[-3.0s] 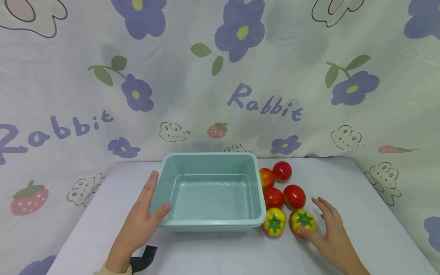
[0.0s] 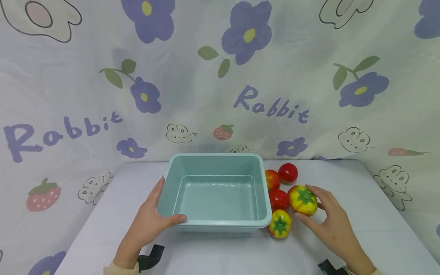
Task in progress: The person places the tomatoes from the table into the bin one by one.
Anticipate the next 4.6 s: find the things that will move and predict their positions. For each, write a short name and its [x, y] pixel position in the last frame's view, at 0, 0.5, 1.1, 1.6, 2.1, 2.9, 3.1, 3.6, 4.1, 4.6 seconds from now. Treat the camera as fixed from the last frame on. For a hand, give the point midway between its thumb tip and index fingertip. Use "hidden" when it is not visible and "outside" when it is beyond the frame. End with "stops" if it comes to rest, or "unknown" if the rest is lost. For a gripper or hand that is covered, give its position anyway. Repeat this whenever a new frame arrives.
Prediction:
red and yellow tomato: [302, 200] [296, 196] [287, 192] [279, 188] [268, 187] [258, 189] [258, 190] [237, 184] stops
right hand: [294, 201] [287, 197] [279, 193] [270, 189] [258, 189] [246, 193] [245, 194] [243, 195] [256, 188] [278, 175]

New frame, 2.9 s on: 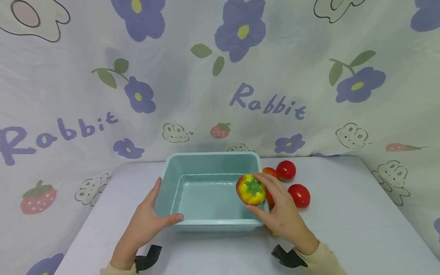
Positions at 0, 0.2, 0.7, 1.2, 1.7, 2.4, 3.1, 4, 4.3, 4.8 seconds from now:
red and yellow tomato: [251, 189] [251, 190] [229, 185] stops
right hand: [242, 192] [241, 193] [240, 194] [252, 187] [275, 173] [289, 172] [289, 181] [289, 191] [289, 190] [291, 185]

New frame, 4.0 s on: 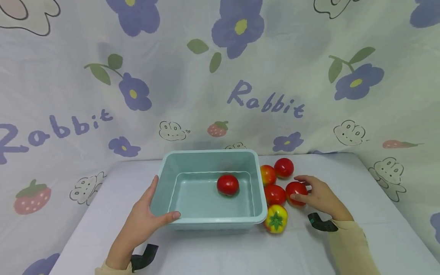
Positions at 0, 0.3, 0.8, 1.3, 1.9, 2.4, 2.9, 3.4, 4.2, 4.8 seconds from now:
red and yellow tomato: [296, 193] [296, 193] [298, 188] [297, 183] [292, 182] [288, 179] [284, 180] [278, 178] [264, 182] [252, 191]
right hand: [287, 189] [287, 189] [289, 183] [288, 178] [283, 177] [282, 175] [276, 177] [271, 179] [260, 185] [247, 194]

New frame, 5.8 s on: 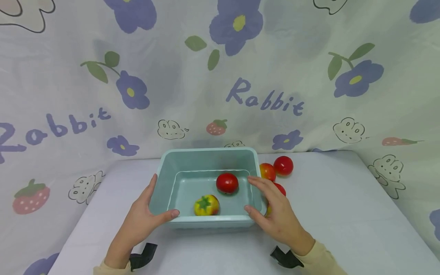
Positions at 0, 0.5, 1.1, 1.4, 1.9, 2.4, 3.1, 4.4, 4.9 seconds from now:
right hand: [239, 195] [250, 186] [267, 165] [272, 156] [276, 153] [275, 157] [275, 164] [278, 162] [278, 159]

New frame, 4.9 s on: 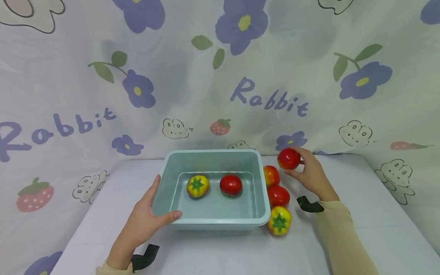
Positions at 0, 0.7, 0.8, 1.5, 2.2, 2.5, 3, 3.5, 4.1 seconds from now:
red and yellow tomato: [289, 159] [287, 157] [287, 157] [281, 158] [274, 162] [269, 165] [260, 172] [253, 177] [249, 178]
right hand: [282, 161] [280, 159] [279, 159] [274, 162] [267, 165] [262, 169] [253, 176] [246, 180] [243, 180]

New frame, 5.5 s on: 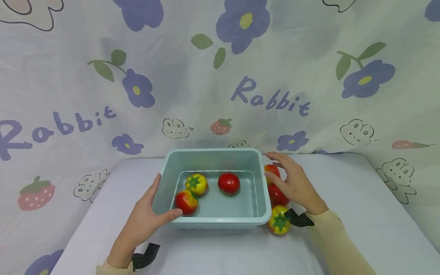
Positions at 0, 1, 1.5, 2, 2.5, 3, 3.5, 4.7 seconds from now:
red and yellow tomato: [272, 173] [272, 173] [272, 173] [272, 173] [271, 173] [270, 173] [272, 167] [273, 162]
right hand: [259, 166] [266, 164] [266, 166] [265, 170] [264, 173] [264, 173] [267, 166] [271, 161]

